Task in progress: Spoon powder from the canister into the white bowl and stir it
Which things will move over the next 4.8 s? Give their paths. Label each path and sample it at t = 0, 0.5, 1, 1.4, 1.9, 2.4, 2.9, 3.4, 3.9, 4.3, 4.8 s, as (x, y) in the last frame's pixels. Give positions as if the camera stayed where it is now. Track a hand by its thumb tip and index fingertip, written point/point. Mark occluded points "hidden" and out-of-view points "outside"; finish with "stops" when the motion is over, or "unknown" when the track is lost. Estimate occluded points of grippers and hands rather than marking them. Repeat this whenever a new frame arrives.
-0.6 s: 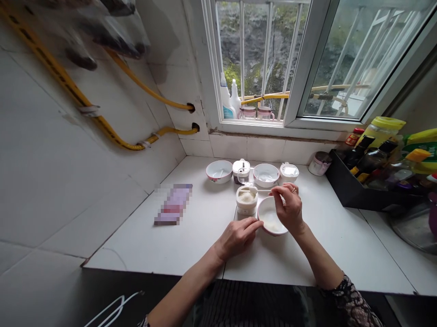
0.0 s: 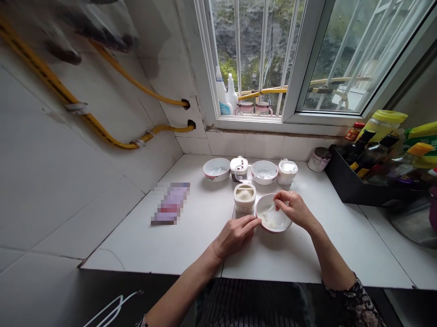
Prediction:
small white plastic spoon: (272, 207) (272, 205) (269, 207) (272, 195) (257, 189) (272, 203) (268, 206) (273, 202) (274, 198) (261, 182) (259, 188)
right hand: (277, 200)/(276, 205) (281, 195)/(279, 198) (278, 196)/(277, 199) (284, 186)/(285, 189) (268, 192)/(262, 195) (280, 191)/(280, 195) (277, 197)/(276, 201) (283, 192)/(283, 194) (284, 190)/(285, 192) (276, 179)/(276, 180) (274, 184)/(273, 185)

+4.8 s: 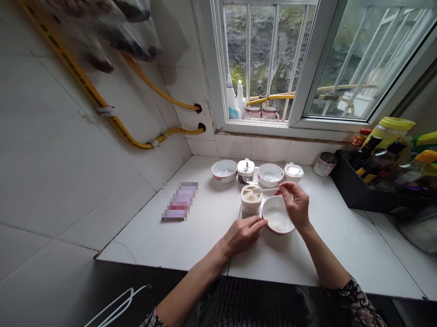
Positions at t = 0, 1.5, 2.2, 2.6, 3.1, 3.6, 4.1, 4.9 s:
small white plastic spoon: (266, 190) (277, 206) (269, 189) (281, 205) (279, 207) (277, 207) (275, 193) (278, 196)
right hand: (282, 186)/(280, 187) (286, 197)/(287, 199) (283, 190)/(281, 191) (289, 196)/(288, 199) (287, 197)/(286, 200) (286, 197)/(286, 200) (285, 187)/(286, 190) (289, 189)/(289, 191)

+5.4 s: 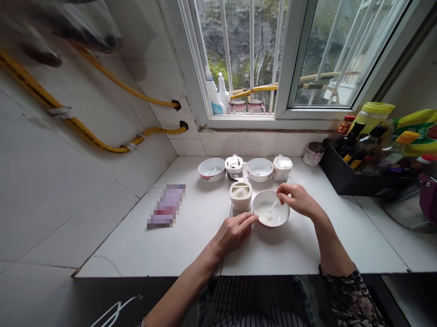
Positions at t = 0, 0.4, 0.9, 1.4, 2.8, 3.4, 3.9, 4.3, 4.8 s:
small white plastic spoon: (273, 207) (274, 203) (267, 205) (271, 202) (260, 183) (266, 203) stops
right hand: (279, 194)/(278, 199) (280, 192)/(279, 196) (274, 194)/(273, 197) (278, 192)/(277, 195) (273, 177)/(273, 180) (273, 193)/(273, 197) (277, 191)/(277, 193) stops

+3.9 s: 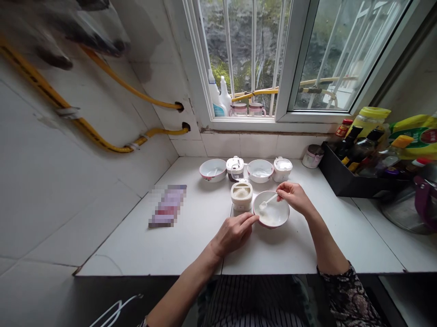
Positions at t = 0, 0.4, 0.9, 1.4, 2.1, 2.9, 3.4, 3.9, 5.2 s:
small white plastic spoon: (269, 201) (268, 202) (268, 201) (263, 184) (260, 183) (269, 202) (267, 201) (267, 204) (261, 185)
right hand: (277, 192)/(276, 194) (276, 192)/(275, 195) (276, 191)/(275, 194) (273, 177)/(274, 180) (272, 177)/(272, 180) (276, 192)/(276, 195) (276, 191)/(276, 194) (274, 193)/(275, 195) (274, 178)/(273, 180)

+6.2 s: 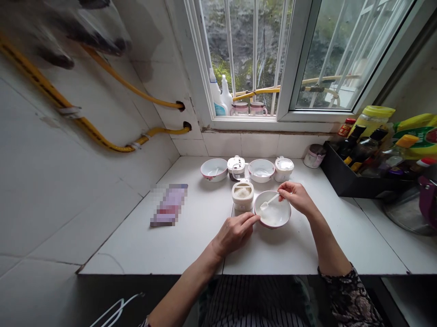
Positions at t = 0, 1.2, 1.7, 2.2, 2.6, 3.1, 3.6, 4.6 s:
small white plastic spoon: (270, 201) (270, 200) (256, 182) (267, 186) (266, 202) (267, 208) (273, 213) (266, 207)
right hand: (278, 191)/(277, 194) (279, 190)/(280, 192) (268, 179)/(266, 180) (281, 179)/(281, 181) (274, 194)/(270, 196) (274, 199)/(269, 203) (280, 203)/(276, 206) (271, 202)/(268, 205)

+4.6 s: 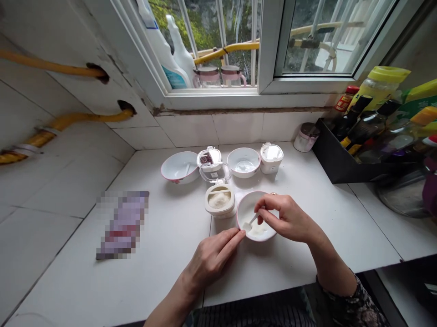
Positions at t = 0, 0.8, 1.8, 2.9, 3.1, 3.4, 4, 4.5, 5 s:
small white plastic spoon: (253, 220) (246, 210) (264, 229) (261, 205) (258, 214) (259, 210) (260, 206) (250, 188) (225, 195)
right hand: (259, 211)/(254, 218) (253, 204)/(250, 213) (266, 218)/(263, 233) (270, 197)/(268, 202) (265, 206)/(262, 211) (267, 199)/(265, 205) (267, 195)/(268, 199) (263, 179)/(264, 181) (244, 198)/(232, 201)

